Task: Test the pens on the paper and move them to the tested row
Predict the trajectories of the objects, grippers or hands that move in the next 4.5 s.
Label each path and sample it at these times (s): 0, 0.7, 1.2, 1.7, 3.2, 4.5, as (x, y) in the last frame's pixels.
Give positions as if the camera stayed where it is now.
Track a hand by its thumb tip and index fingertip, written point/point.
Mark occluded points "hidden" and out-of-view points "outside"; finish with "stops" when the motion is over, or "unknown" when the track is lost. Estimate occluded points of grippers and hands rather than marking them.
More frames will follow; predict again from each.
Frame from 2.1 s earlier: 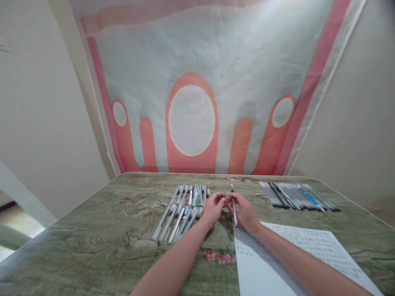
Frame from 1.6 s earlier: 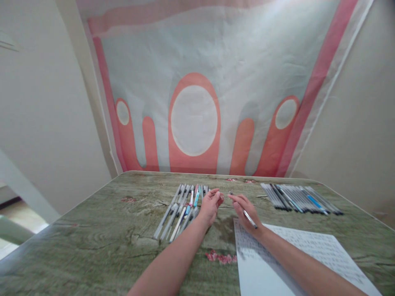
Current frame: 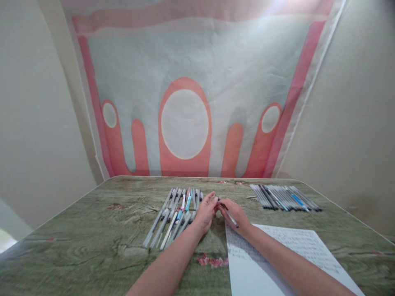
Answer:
clear pen with black grip: (228, 214) (228, 204) (253, 190) hidden hidden hidden
left hand: (216, 199)/(215, 195) (224, 209)/(218, 199) (232, 227)/(232, 221) (232, 227)/(231, 221) (204, 207)/(201, 203) unknown
right hand: (221, 209)/(217, 207) (228, 203)/(229, 202) (254, 196)/(257, 196) (249, 193)/(252, 193) (208, 200)/(208, 201) (215, 191)/(215, 192)

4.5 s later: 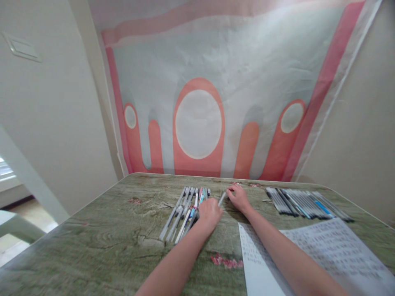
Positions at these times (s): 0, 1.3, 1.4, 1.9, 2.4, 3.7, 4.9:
grey pen with black end: (222, 199) (201, 191) (201, 191) (215, 194) (212, 192) stops
right hand: (228, 190)/(228, 192) (224, 197)/(223, 200) (223, 197)/(223, 200) (231, 178)/(223, 185) (231, 197)/(229, 198) (224, 192)/(222, 191) (223, 190)/(225, 196)

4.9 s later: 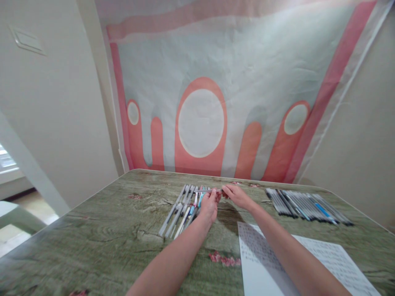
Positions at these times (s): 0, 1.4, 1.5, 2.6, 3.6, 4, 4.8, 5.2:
grey pen with black end: (210, 192) (210, 192) (210, 192) (262, 181) (316, 236) stops
white sheet of paper with writing: (304, 266) (304, 266) (304, 266) (293, 260) (285, 247) stops
left hand: (216, 189)/(216, 190) (217, 190)/(217, 191) (217, 190)/(217, 190) (252, 248)/(255, 226) (242, 235)/(243, 215) stops
right hand: (223, 188)/(225, 195) (223, 190)/(225, 196) (223, 190)/(225, 196) (256, 179)/(251, 180) (295, 236)/(299, 242) stops

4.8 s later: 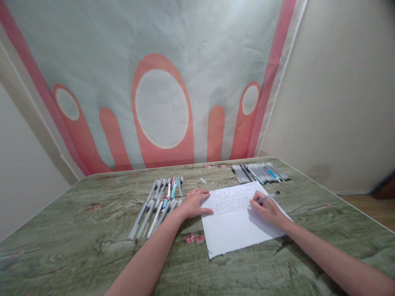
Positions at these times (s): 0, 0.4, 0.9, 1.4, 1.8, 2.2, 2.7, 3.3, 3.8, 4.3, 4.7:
grey pen with black end: (266, 197) (265, 198) (265, 198) (265, 198) (254, 193) (213, 176) (216, 178) (215, 178) (211, 181) (200, 191) (201, 191)
left hand: (212, 215)/(212, 196) (212, 214)/(212, 196) (212, 215)/(212, 196) (212, 215)/(212, 196) (212, 217)/(212, 198) (212, 217)/(211, 198) (192, 185)/(193, 184) (197, 186)/(195, 188) (193, 180)/(193, 182) (188, 179)/(190, 182) (189, 180)/(190, 181)
right hand: (253, 202)/(256, 206) (252, 202)/(256, 205) (253, 201)/(256, 205) (253, 202)/(257, 205) (242, 195)/(243, 197) (207, 174)/(207, 176) (210, 174)/(209, 176) (209, 175)/(209, 177) (206, 178)/(205, 177) (197, 191)/(193, 186) (198, 190)/(194, 187)

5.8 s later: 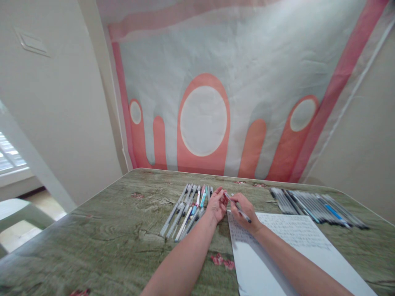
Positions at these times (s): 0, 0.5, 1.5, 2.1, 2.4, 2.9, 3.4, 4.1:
grey pen with black end: (238, 209) (238, 209) (238, 209) (239, 205) (242, 200) (239, 200) (238, 196) (240, 206)
right hand: (233, 204)/(230, 203) (233, 204)/(230, 203) (233, 204)/(231, 204) (234, 201)/(232, 201) (237, 197)/(234, 194) (237, 200)/(233, 196) (234, 198)/(231, 191) (235, 202)/(228, 201)

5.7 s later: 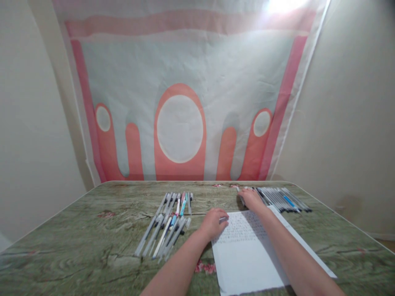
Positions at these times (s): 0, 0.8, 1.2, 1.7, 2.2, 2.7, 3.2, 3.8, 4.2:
grey capped pen: (190, 202) (190, 202) (190, 202) (190, 202) (191, 198) (199, 200) (201, 204) stops
left hand: (228, 224)/(232, 219) (233, 233)/(235, 227) (230, 232)/(230, 228) (192, 204)/(190, 201) (190, 204)/(191, 203) (195, 208)/(196, 207) (202, 212)/(200, 210) stops
right hand: (245, 196)/(238, 197) (233, 196)/(229, 196) (207, 202)/(204, 202) (207, 203)/(205, 204) (207, 203)/(205, 204) (206, 203)/(201, 197) (207, 203)/(202, 203) (208, 204)/(205, 206) (207, 205)/(204, 205)

